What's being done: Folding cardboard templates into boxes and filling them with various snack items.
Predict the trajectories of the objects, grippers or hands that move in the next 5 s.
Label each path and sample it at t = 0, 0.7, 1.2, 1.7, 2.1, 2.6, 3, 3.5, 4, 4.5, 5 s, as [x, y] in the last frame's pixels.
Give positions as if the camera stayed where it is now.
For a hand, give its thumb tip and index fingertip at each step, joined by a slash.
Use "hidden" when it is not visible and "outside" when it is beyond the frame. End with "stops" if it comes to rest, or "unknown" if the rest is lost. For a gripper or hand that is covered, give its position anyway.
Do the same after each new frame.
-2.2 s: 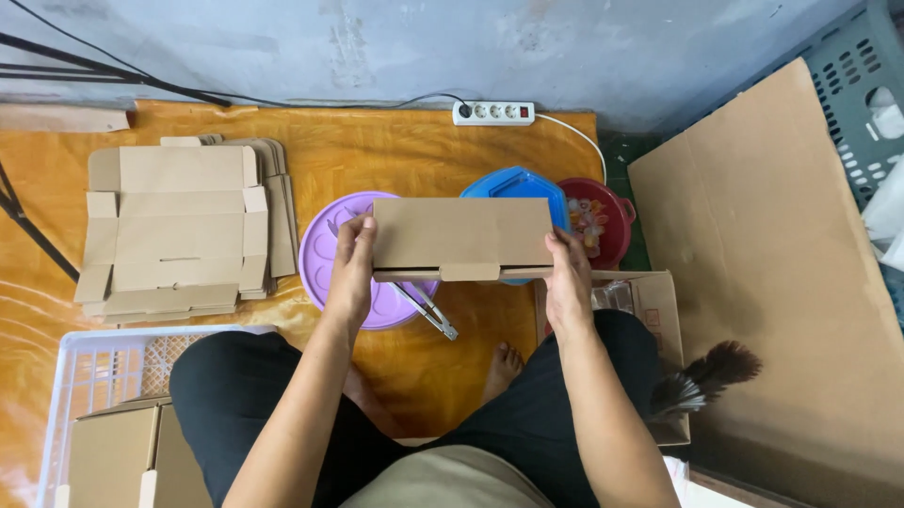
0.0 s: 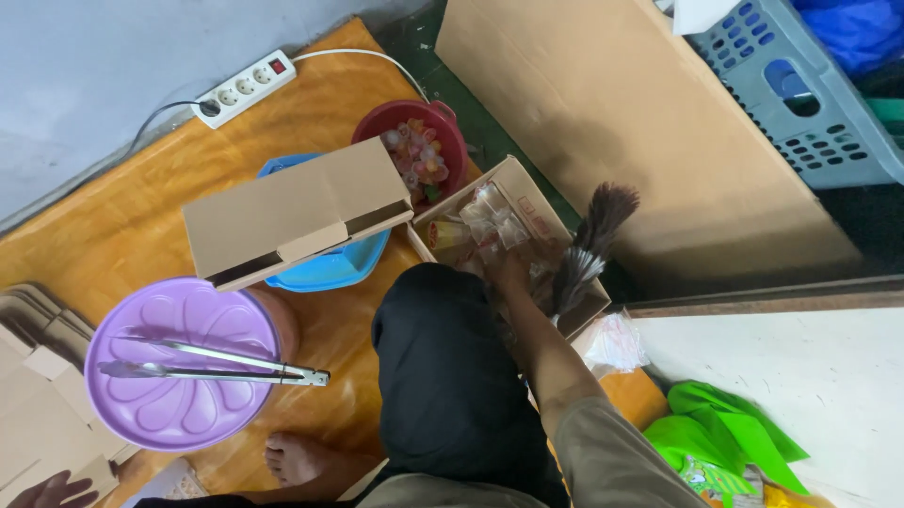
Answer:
clear water cup with red label: hidden [510, 228] [345, 350] outside outside outside outside outside outside outside outside
left hand: [60, 473]/[75, 476] [19, 432]/[26, 416] [227, 466]/[193, 397] outside/[160, 444] outside/[168, 445] outside/[166, 449] outside/[186, 437] outside/[170, 448] outside/[164, 453] outside/[167, 456] outside/[162, 456]
right hand: [476, 250]/[507, 239] [519, 228]/[511, 227] [379, 350]/[352, 333] [231, 481]/[216, 445] outside/[164, 453] [184, 500]/[177, 473] [210, 490]/[197, 459] outside/[169, 501] outside/[162, 505] outside outside/[175, 502]

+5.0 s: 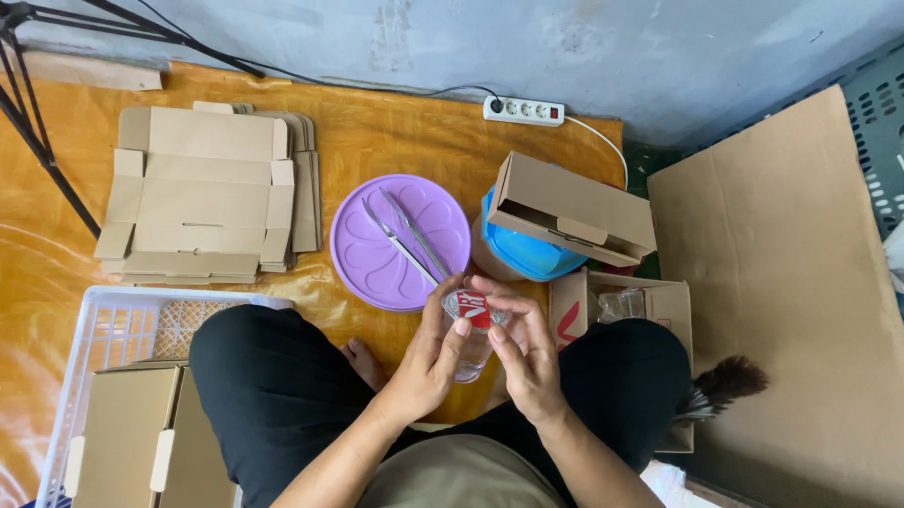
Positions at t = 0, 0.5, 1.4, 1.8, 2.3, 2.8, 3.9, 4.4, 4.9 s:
left hand: [463, 322]/[460, 275] [463, 315]/[463, 280] [471, 315]/[474, 293] [470, 307]/[474, 298] [464, 305]/[471, 297] [458, 298]/[467, 297] [469, 306]/[462, 285] [476, 310]/[470, 293] [481, 308]/[478, 298]
right hand: [494, 329]/[487, 304] [496, 327]/[489, 306] [499, 320]/[500, 301] [494, 315]/[494, 297] [490, 310]/[489, 299] [490, 312]/[486, 299] [484, 312]/[486, 285] [489, 311]/[487, 286] [491, 309]/[485, 293]

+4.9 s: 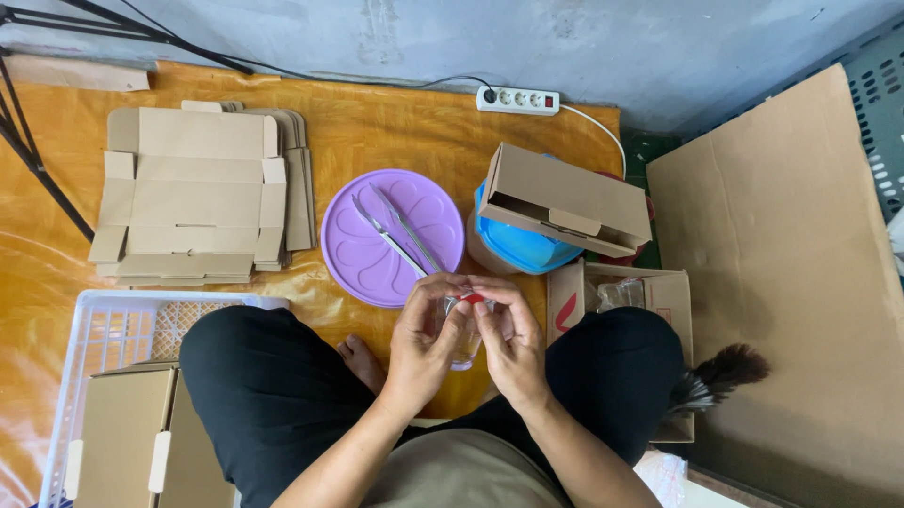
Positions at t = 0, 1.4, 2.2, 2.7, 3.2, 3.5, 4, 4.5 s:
left hand: [468, 304]/[466, 294] [464, 309]/[456, 286] [447, 300]/[438, 281] [467, 299]/[472, 285] [475, 302]/[476, 296] [472, 298]/[473, 299] [454, 298]/[460, 278] [455, 297]/[469, 280]
right hand: [480, 305]/[474, 288] [483, 307]/[482, 291] [468, 323]/[489, 266] [460, 338]/[470, 284] [460, 341]/[472, 293] [460, 344]/[473, 293] [469, 326]/[473, 283] [469, 327]/[473, 287]

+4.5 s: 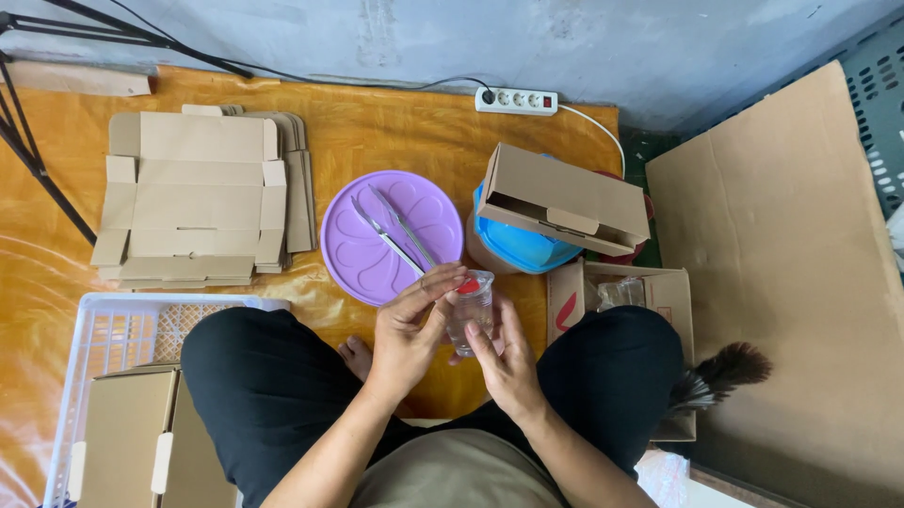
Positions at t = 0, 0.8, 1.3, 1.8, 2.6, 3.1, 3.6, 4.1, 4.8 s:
clear water cup with red label: [469, 310] [466, 323] [529, 301] [604, 288] [577, 221] [577, 218] [587, 218] [592, 215] [594, 212]
left hand: [454, 297]/[468, 280] [478, 294]/[474, 293] [484, 228]/[477, 184] [502, 188]/[507, 170] [506, 171]/[510, 161] [505, 175]/[509, 159] [509, 171]/[508, 144] [467, 165]/[473, 139] [463, 174]/[453, 134]
right hand: [469, 327]/[473, 287] [452, 335]/[465, 295] [543, 309]/[538, 283] [583, 300]/[610, 274] [588, 241]/[600, 208] [572, 215]/[596, 203] [579, 222]/[613, 206] [555, 245]/[573, 211] [611, 260]/[618, 243]

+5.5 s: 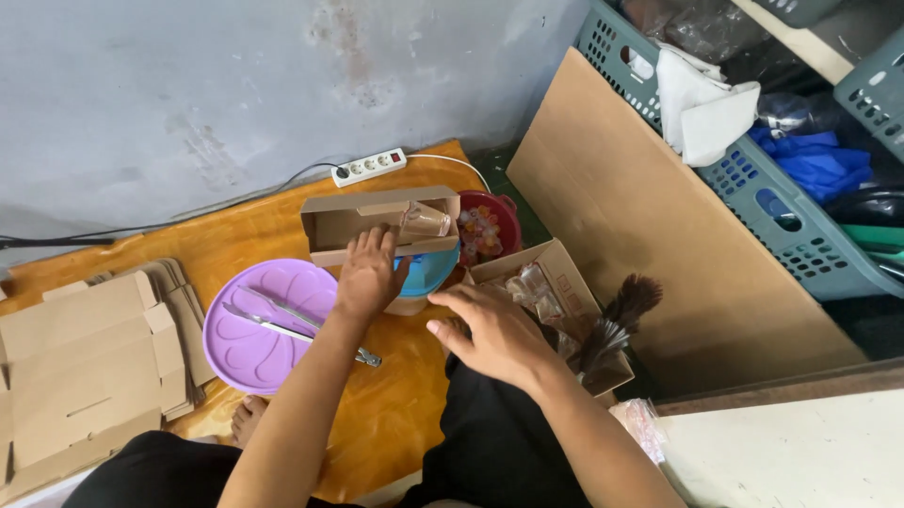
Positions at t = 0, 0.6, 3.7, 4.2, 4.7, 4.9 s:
right hand: [436, 323]/[429, 297] [414, 326]/[418, 302] [477, 241]/[482, 232] [476, 238]/[477, 229] [481, 209]/[487, 207] [497, 228]/[493, 221]

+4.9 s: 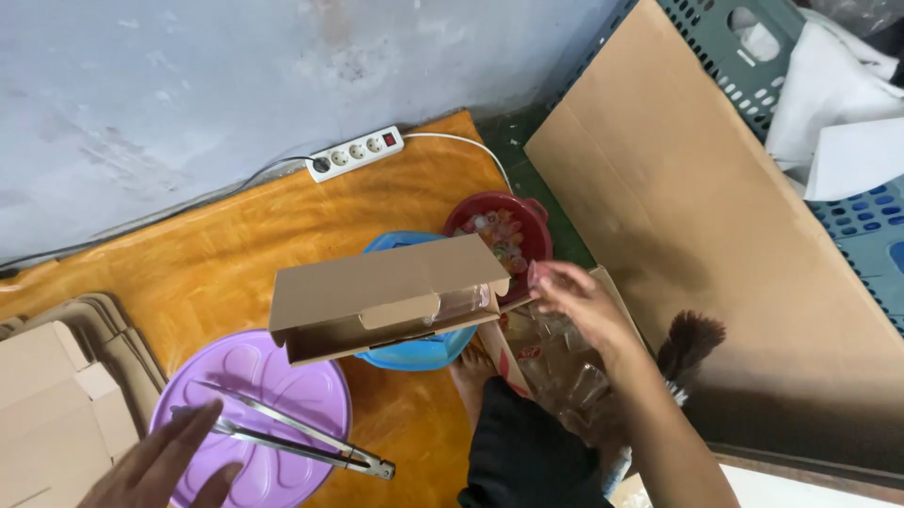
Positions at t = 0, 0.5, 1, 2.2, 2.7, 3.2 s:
small pink jelly cups: [538, 275] [476, 329] [458, 298] hidden hidden hidden
left hand: [235, 465]/[214, 401] [323, 335]/[313, 291] [323, 306]/[324, 285] [320, 309]/[321, 290] [316, 317]/[319, 293] [310, 326]/[314, 295]
right hand: [541, 286]/[533, 267] [481, 332]/[476, 314] [468, 282]/[469, 274] [335, 357]/[325, 338] [327, 358]/[344, 325] [420, 422]/[396, 395]

